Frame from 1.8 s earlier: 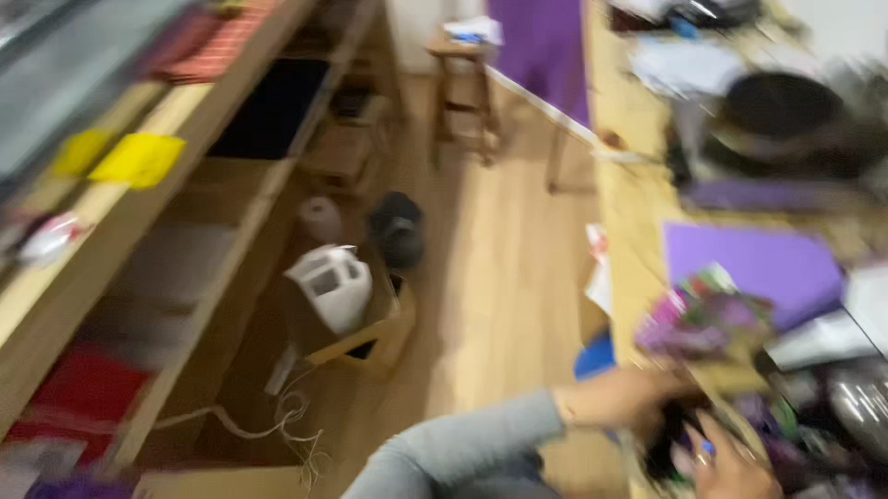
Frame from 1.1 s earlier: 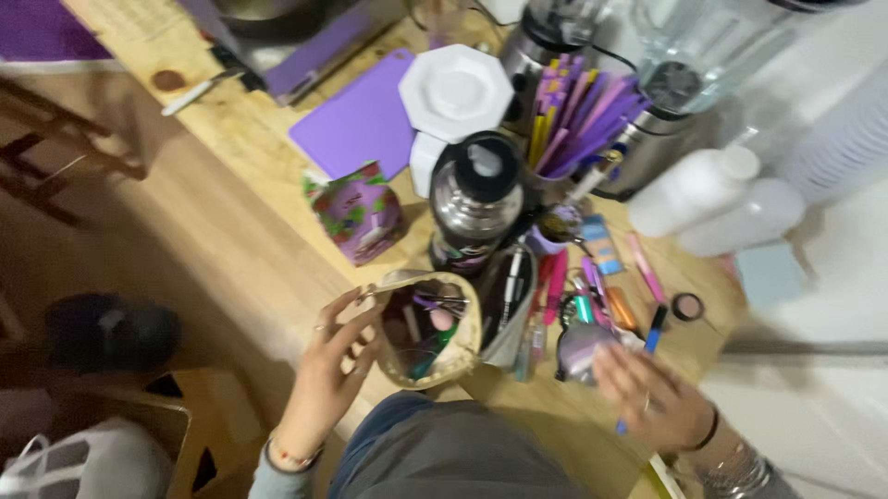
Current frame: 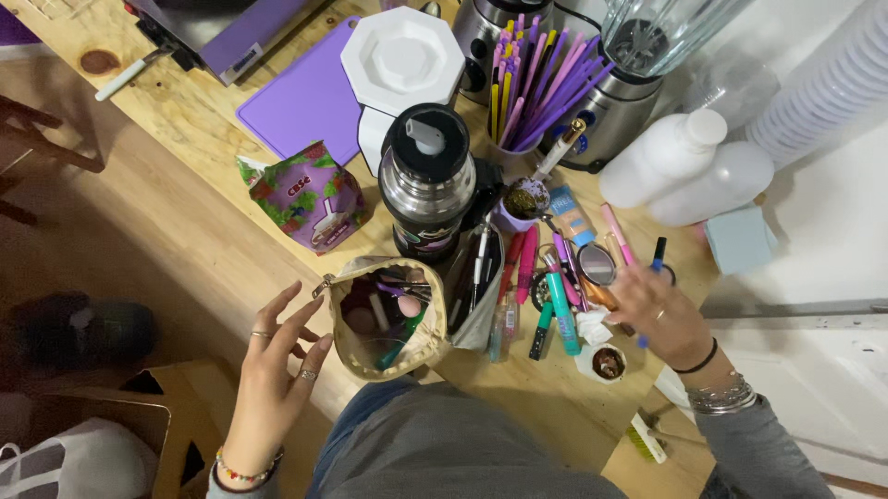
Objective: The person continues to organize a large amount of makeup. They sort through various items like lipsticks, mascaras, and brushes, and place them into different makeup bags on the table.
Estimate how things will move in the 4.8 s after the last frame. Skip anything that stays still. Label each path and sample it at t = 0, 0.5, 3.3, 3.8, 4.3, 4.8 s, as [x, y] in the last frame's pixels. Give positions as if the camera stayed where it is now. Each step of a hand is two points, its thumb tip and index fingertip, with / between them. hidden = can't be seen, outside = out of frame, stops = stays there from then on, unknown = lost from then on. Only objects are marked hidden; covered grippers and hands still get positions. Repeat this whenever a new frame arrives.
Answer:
right hand: [622, 309]/[627, 270] [628, 226]/[631, 228] outside outside outside outside

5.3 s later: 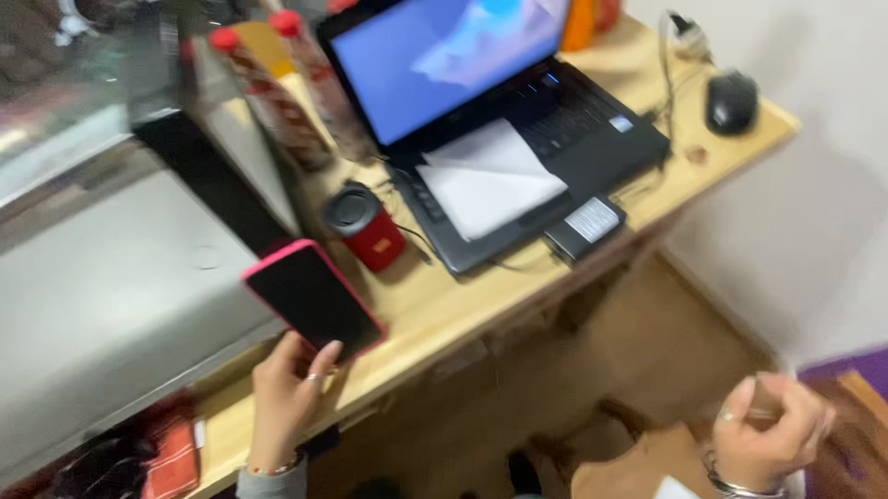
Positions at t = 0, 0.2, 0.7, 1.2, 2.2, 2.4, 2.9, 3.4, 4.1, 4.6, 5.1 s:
white paper napkin: [488, 177] [488, 177] [490, 185] [446, 200] [420, 277] stops
left hand: [335, 349]/[325, 358] [336, 355]/[330, 357] [335, 353]/[321, 365] [331, 353]/[325, 352] [332, 352]/[325, 354] [329, 353]/[323, 355] [323, 351]/[319, 357] [302, 351]/[313, 357] [305, 350]/[315, 357] stops
right hand: [751, 383]/[770, 384] [680, 263]/[669, 237] [529, 198]/[545, 186] [461, 271]/[457, 243] [507, 208]/[504, 179] [501, 203]/[511, 193] [486, 192]/[502, 178] [486, 199]/[502, 181] [492, 207]/[510, 168] [497, 205]/[506, 171] [496, 198]/[504, 173]

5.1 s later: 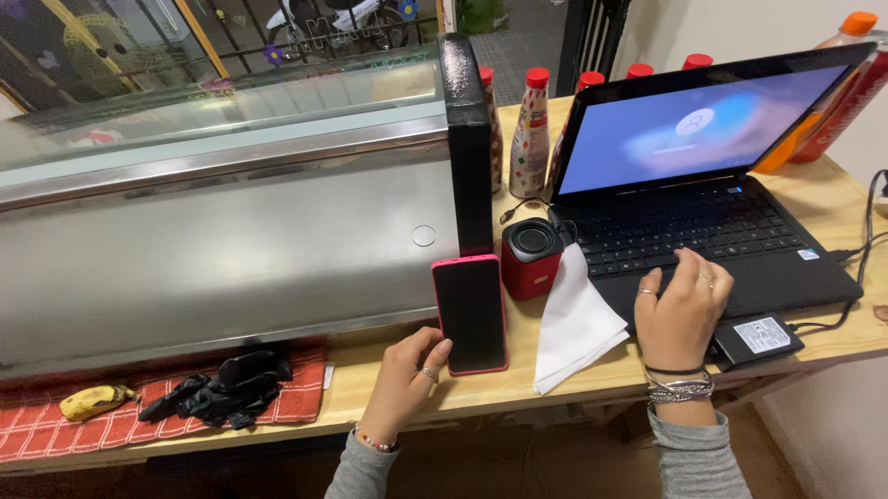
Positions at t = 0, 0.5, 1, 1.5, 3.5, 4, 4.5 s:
left hand: [448, 345]/[447, 352] [414, 350]/[426, 362] [658, 295]/[647, 291] [693, 267]/[651, 247] unknown
right hand: [660, 274]/[679, 253] [774, 281]/[773, 245] [731, 227]/[733, 211] [704, 242]/[689, 227] [784, 236]/[774, 195] [779, 234]/[759, 208] [786, 229]/[770, 206]

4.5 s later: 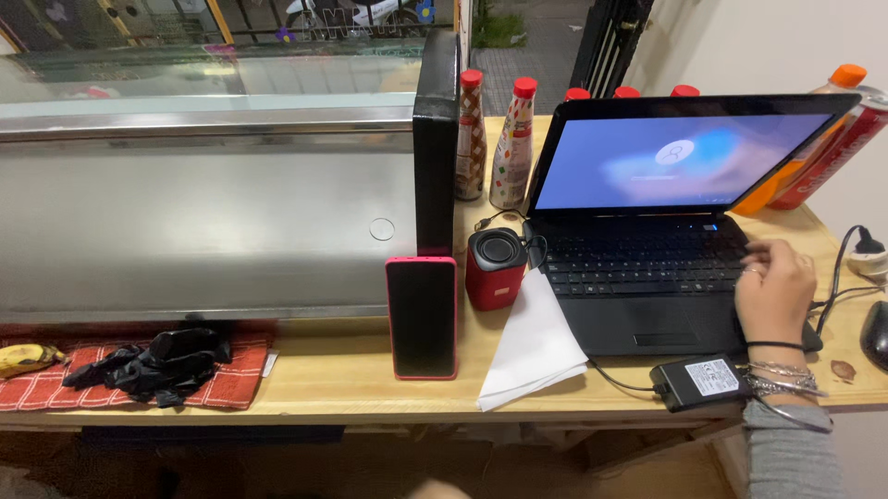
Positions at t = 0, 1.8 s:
black computer mouse: [877, 333] outside
right hand: [757, 275]/[744, 250] [886, 317]/outside

